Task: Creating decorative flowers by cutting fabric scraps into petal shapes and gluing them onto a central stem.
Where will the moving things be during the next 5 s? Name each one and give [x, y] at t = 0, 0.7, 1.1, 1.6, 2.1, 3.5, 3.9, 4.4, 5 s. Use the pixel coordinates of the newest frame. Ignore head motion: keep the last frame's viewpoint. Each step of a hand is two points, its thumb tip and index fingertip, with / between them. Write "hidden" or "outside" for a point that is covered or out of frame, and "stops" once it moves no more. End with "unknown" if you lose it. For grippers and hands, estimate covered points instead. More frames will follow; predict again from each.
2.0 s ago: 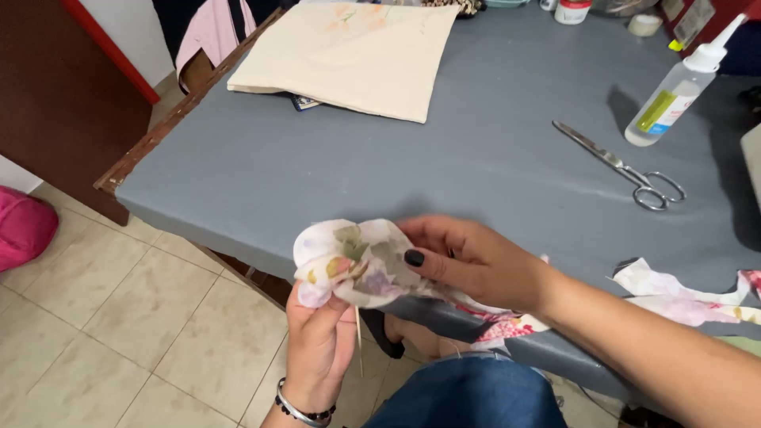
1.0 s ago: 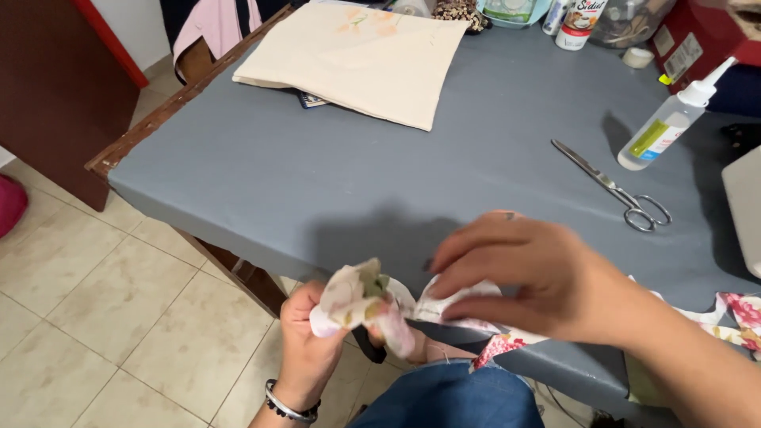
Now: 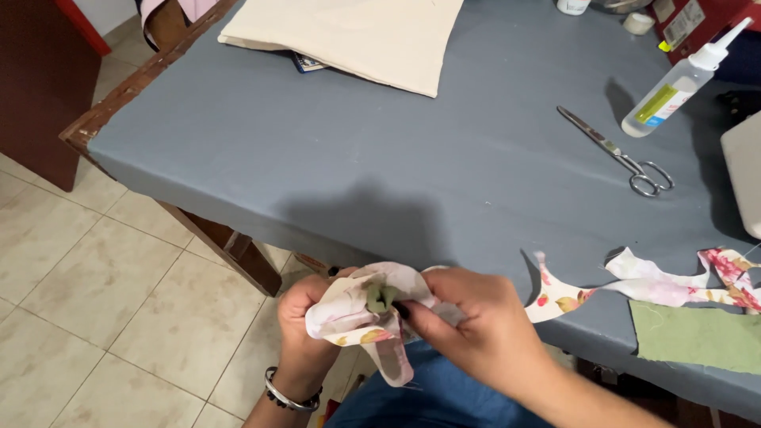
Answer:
floral fabric flower on a wooden stick: [372, 309] [362, 317] [350, 321] [368, 343] [377, 348] [375, 336] [378, 339] [389, 339] [371, 330]
left hand: [369, 311]/[339, 313] [368, 321]/[343, 315] [365, 326]/[341, 321] [360, 332]/[343, 341] [387, 355]/[359, 344] [378, 341]/[350, 345] [382, 344]/[359, 343] [385, 348]/[369, 341] [375, 343]/[359, 336]
right hand: [404, 305]/[403, 309] [401, 310]/[403, 301] [412, 325]/[408, 317] [406, 325]/[411, 321] [400, 332]/[411, 329] [412, 332]/[422, 315] [416, 339]/[416, 322] [416, 341]/[426, 306] [407, 355]/[416, 309]

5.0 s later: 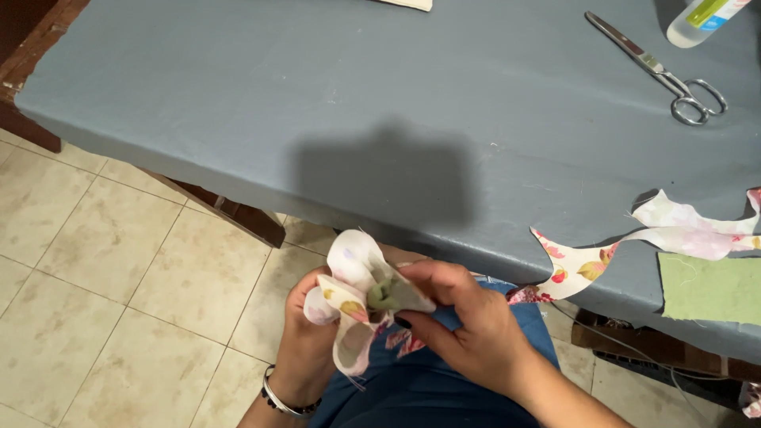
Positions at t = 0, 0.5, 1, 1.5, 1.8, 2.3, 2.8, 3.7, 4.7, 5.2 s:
floral fabric flower on a wooden stick: [363, 295] [360, 282] [362, 297] [337, 310] [279, 308] [169, 293] [141, 290] [314, 304] [340, 316] [340, 312]
left hand: [368, 308]/[351, 301] [356, 292]/[339, 292] [371, 317]/[344, 306] [332, 318]/[309, 323] [261, 337]/[245, 323] [170, 326]/[156, 292] [142, 330]/[129, 310] [295, 331]/[280, 317] [336, 329]/[309, 338] [339, 327]/[317, 329]
right hand: [404, 320]/[412, 271] [420, 334]/[429, 295] [406, 316]/[426, 279] [479, 267]/[384, 291] [419, 297]/[410, 299] [449, 300]/[436, 316] [501, 321]/[485, 323] [348, 328]/[338, 306] [363, 318]/[367, 283] [361, 320]/[370, 290]

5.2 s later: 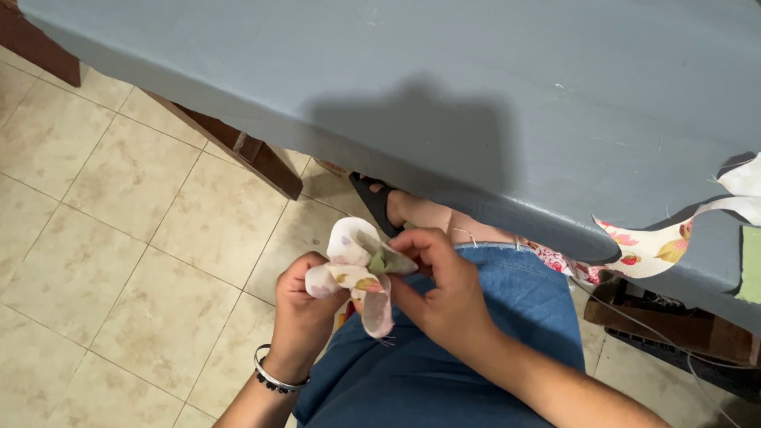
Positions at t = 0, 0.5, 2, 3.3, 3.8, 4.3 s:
floral fabric flower on a wooden stick: [360, 269] [370, 271] [353, 257] [364, 262] [357, 252] [371, 268]
left hand: [357, 284]/[335, 284] [365, 282]/[340, 295] [344, 276]/[327, 273] [366, 282]/[346, 285] [359, 273]/[344, 277] [374, 284]/[355, 284]
right hand: [383, 279]/[394, 249] [388, 280]/[393, 250] [399, 292]/[397, 271] [405, 272]/[408, 262] [404, 291]/[405, 273] [399, 282]/[412, 259]

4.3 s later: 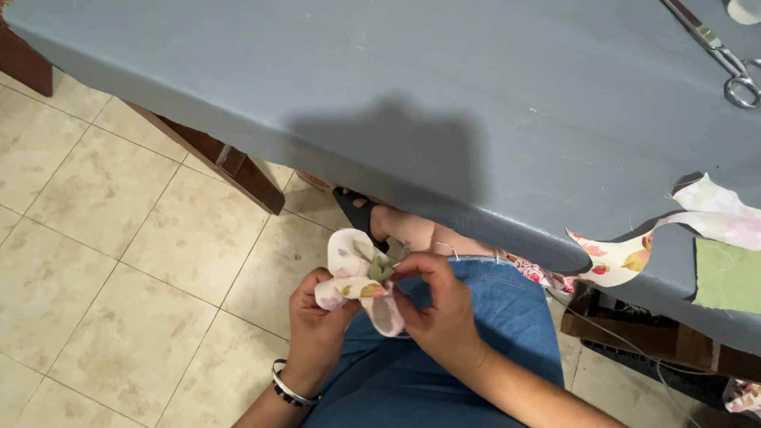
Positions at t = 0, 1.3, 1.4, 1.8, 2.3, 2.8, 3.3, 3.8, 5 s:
floral fabric flower on a wooden stick: [360, 278] [357, 307] [360, 302] [376, 284] [368, 270] [374, 265] [392, 280] [398, 284] [414, 298]
left hand: [363, 294]/[344, 294] [344, 319]/[316, 315] [342, 320]/[315, 315] [357, 301]/[336, 300] [360, 288]/[344, 295] [370, 287]/[356, 290] [380, 300]/[377, 297] [383, 303]/[375, 303] [381, 306]/[391, 298]
right hand: [388, 291]/[401, 268] [404, 313]/[385, 274] [390, 309]/[379, 293] [404, 312]/[413, 306] [399, 311]/[403, 293] [396, 298]/[397, 281] [397, 302]/[407, 281] [394, 307]/[404, 282] [416, 295]/[421, 284]

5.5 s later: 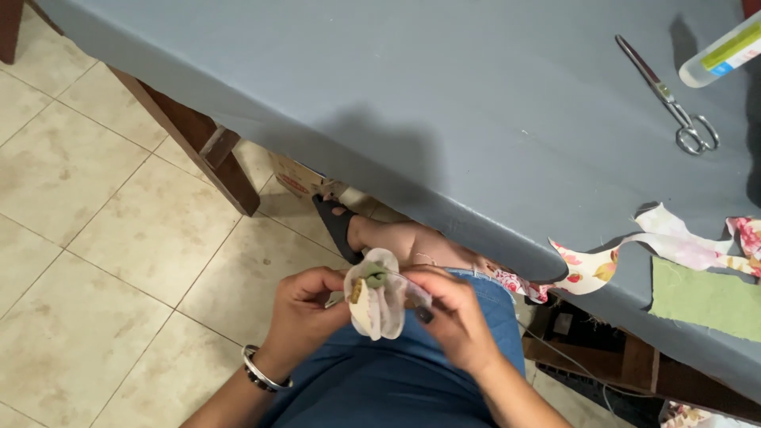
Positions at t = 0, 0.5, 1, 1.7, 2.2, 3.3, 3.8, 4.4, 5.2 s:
floral fabric flower on a wooden stick: [379, 291] [375, 306] [372, 301] [379, 343] [379, 335] [402, 249] [390, 267] [382, 292] [374, 303]
left hand: [366, 301]/[358, 291] [363, 315]/[357, 306] [355, 302]/[351, 291] [367, 332]/[379, 322] [363, 328]/[380, 321] [380, 281]/[379, 263] [371, 289]/[371, 269] [369, 297]/[372, 286] [363, 301]/[374, 291]
right hand: [405, 303]/[392, 283] [404, 284]/[400, 281] [411, 300]/[400, 298] [376, 320]/[363, 276] [415, 311]/[382, 289] [416, 270]/[412, 272] [462, 276]/[458, 277] [385, 345]/[398, 328] [400, 372]/[401, 299]

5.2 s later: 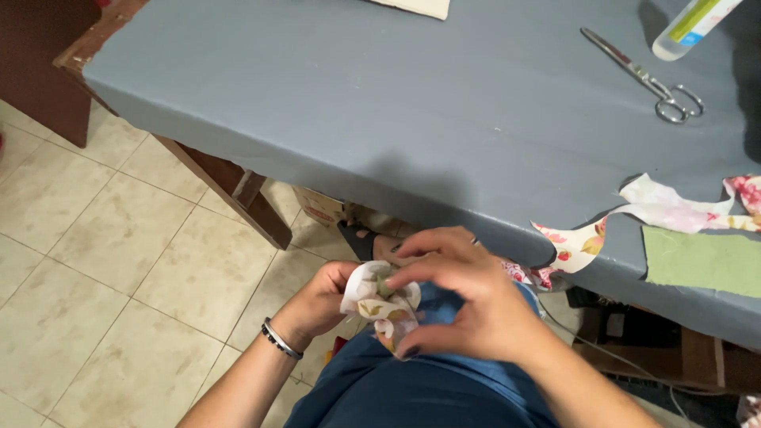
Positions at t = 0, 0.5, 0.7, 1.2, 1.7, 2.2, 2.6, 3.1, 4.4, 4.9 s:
floral fabric flower on a wooden stick: [380, 298] [349, 269] [362, 278] [303, 165] [320, 222] [340, 235] [367, 292] [378, 282] [369, 245] [380, 264]
left hand: [376, 302]/[386, 293] [352, 283]/[367, 255] [354, 284]/[371, 249] [306, 200]/[307, 192] [325, 260]/[339, 215] [335, 265]/[344, 228] [337, 276]/[345, 271] [356, 274]/[358, 265] [358, 263]/[360, 232] [369, 272]/[362, 262]
right hand: [400, 351]/[394, 286] [374, 342]/[370, 317] [401, 289]/[395, 281] [444, 244]/[420, 249] [400, 288]/[376, 212] [384, 274]/[375, 254] [391, 249]/[393, 263] [406, 258]/[380, 253] [414, 266]/[419, 249] [424, 272]/[409, 243]

